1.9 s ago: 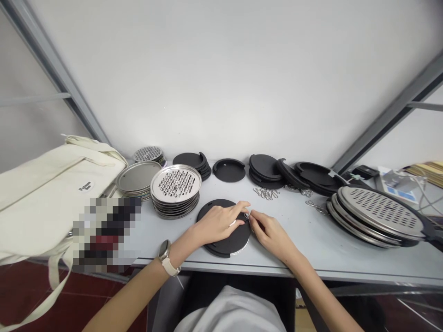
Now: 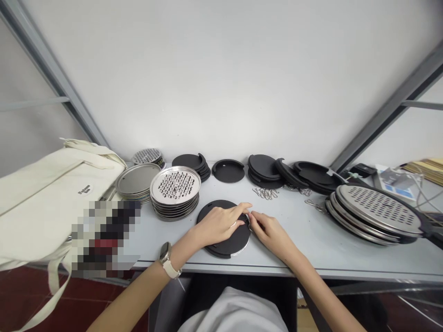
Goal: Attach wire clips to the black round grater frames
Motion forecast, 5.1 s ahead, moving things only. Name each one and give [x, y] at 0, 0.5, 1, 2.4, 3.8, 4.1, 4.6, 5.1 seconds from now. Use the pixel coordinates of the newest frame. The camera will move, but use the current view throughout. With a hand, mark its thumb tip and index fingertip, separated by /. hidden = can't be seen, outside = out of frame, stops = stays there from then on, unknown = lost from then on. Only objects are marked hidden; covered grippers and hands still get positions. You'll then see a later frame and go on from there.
left hand: [244, 223]/[252, 206] [244, 223]/[252, 205] [244, 223]/[253, 204] [243, 223]/[239, 218] [245, 223]/[248, 215] stops

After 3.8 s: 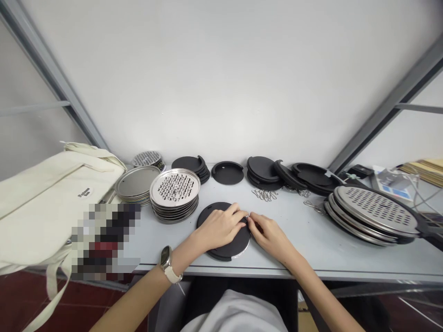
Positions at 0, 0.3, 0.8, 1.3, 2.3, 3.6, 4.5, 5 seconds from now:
right hand: [249, 220]/[251, 230] [250, 220]/[251, 230] [249, 220]/[253, 230] [249, 220]/[255, 231] [249, 220]/[248, 228] [249, 222]/[251, 231] [249, 221]/[257, 232] [255, 215]/[262, 227]

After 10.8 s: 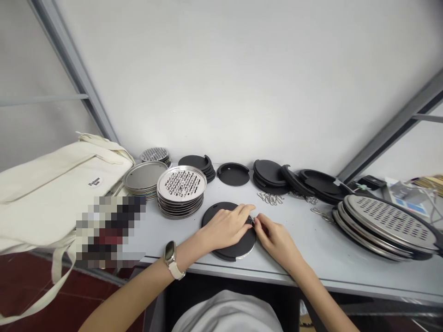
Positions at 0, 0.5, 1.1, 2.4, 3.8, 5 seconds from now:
metal wire clip: [253, 221] [253, 221] [254, 221] [260, 214] [251, 224] [252, 222]
left hand: [250, 225]/[256, 208] [250, 226]/[254, 215] [250, 225]/[258, 218] [249, 223]/[251, 212] [249, 223]/[251, 218] [248, 223]/[248, 221]
right hand: [255, 222]/[261, 232] [254, 226]/[264, 237] [254, 224]/[263, 236] [265, 215]/[266, 226] [253, 223]/[261, 235] [250, 224]/[261, 235]

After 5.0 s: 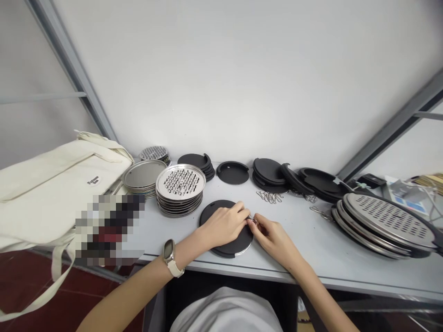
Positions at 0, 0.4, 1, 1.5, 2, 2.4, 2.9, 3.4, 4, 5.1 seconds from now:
left hand: [247, 221]/[247, 219] [248, 222]/[249, 218] [249, 221]/[249, 218] [249, 221]/[251, 217] [249, 221]/[249, 217] [249, 221]/[251, 220] [248, 222]/[250, 223] [249, 223]/[250, 222] [250, 223]/[256, 217] [244, 219]/[251, 215]
right hand: [249, 222]/[261, 233] [253, 221]/[260, 234] [252, 223]/[260, 235] [251, 224]/[260, 235] [251, 224]/[261, 236] [252, 225]/[261, 236] [253, 223]/[262, 235] [250, 224]/[258, 235] [252, 227]/[262, 238] [258, 222]/[267, 235]

